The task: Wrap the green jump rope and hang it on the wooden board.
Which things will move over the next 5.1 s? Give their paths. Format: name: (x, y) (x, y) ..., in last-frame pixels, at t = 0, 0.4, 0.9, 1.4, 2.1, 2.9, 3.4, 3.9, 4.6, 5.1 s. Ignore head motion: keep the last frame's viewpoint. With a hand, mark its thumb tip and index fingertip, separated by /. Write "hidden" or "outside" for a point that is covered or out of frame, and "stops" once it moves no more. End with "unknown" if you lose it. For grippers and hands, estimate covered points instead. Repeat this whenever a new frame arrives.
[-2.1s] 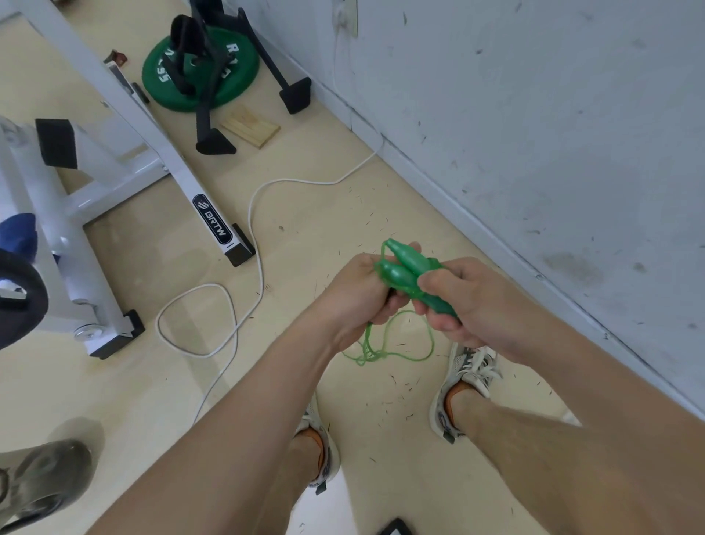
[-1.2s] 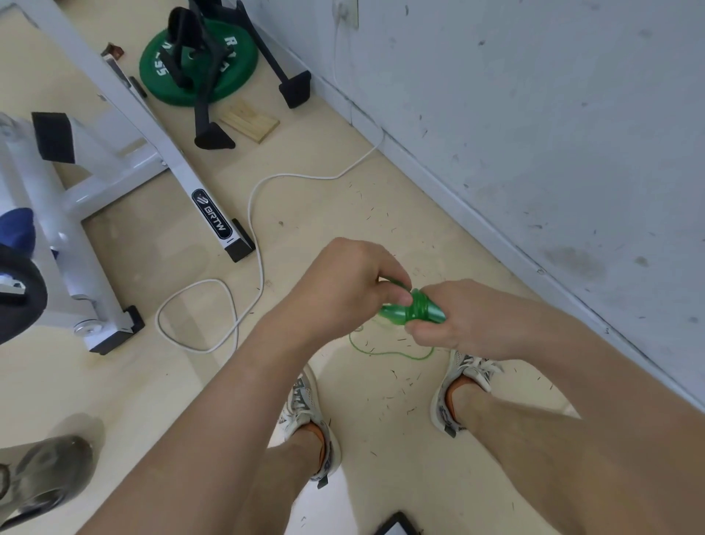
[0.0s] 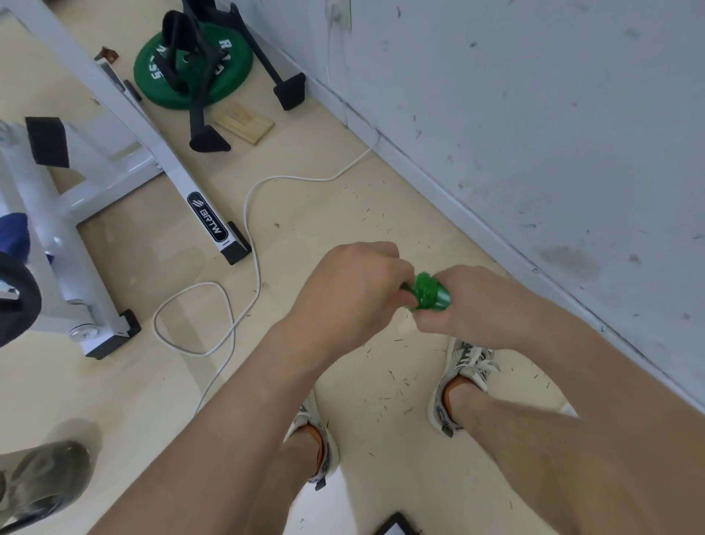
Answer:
green jump rope: (426, 292) (413, 349) (422, 264) (426, 281) (413, 330) (415, 252) (428, 284) (407, 320) (424, 271) (395, 327)
left hand: (415, 293)/(405, 292) (409, 333)/(405, 329) (395, 273)/(401, 280) (415, 298)/(409, 309) (421, 320)/(422, 305) (400, 273)/(410, 294) (431, 285)/(407, 295) (412, 302)/(395, 314) (443, 292)/(425, 309) (399, 280)/(403, 278)
right hand: (410, 320)/(445, 314) (429, 378)/(445, 360) (413, 320)/(438, 306) (438, 316)/(448, 311) (403, 272)/(434, 319) (452, 245)/(449, 261) (449, 253)/(451, 269) (405, 251)/(427, 295) (452, 247)/(449, 264) (397, 255)/(421, 299)

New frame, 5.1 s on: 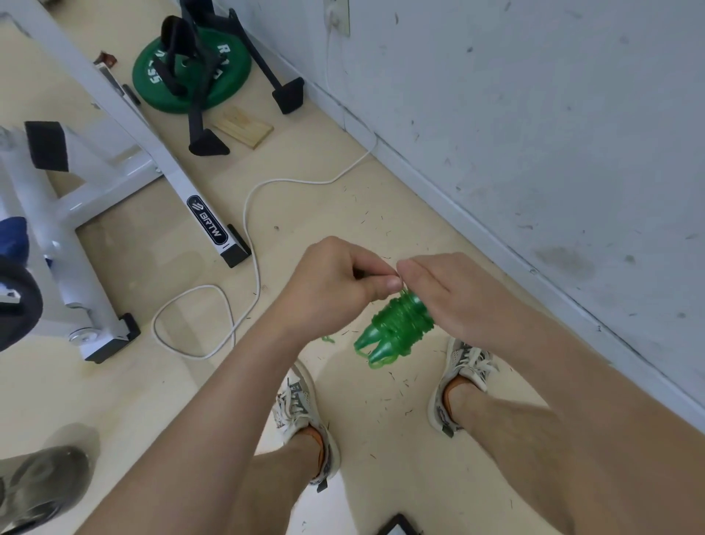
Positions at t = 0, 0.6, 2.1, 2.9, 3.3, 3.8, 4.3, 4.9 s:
green jump rope: (398, 327) (425, 246) (413, 252) (417, 267) (401, 301) (414, 292) (414, 311) (422, 315)
left hand: (401, 281)/(405, 279) (411, 281)/(414, 297) (399, 276)/(410, 295) (390, 244)/(389, 244) (384, 246)/(393, 249) (350, 284)/(368, 277) (373, 283)/(373, 276) (378, 286)/(386, 283)
right hand: (399, 256)/(423, 300) (444, 232)/(448, 260) (450, 228)/(446, 258) (420, 220)/(412, 282) (380, 258)/(359, 282) (397, 269)/(396, 289) (382, 281)/(389, 318) (386, 287)/(392, 325)

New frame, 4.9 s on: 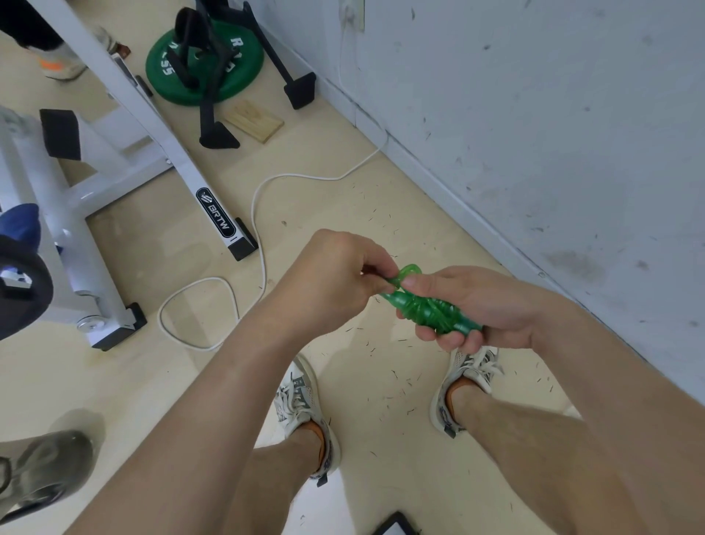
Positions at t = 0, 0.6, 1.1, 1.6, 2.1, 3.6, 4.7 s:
green jump rope: (431, 312) (442, 320) (450, 288) (447, 330) (401, 322) hidden hidden
left hand: (387, 282)/(396, 279) (408, 290)/(416, 289) (408, 277)/(418, 237) (383, 281)/(398, 275) (392, 281)/(415, 284) unknown
right hand: (396, 283)/(400, 321) (407, 287)/(410, 328) (434, 239)/(414, 296) (411, 304)/(417, 346) (397, 331)/(415, 309) unknown

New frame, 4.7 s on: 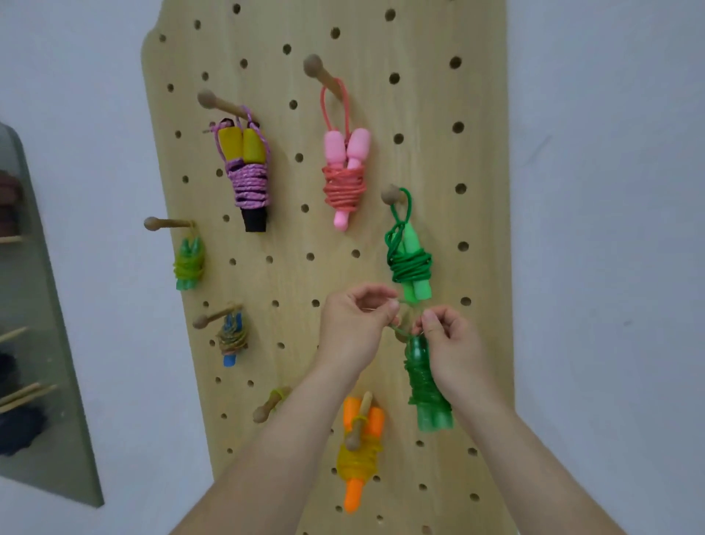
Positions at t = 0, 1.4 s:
green jump rope: (425, 382) (413, 368)
left hand: (395, 306)/(401, 296) (380, 321)/(397, 309)
right hand: (426, 310)/(414, 329) (415, 318)/(427, 349)

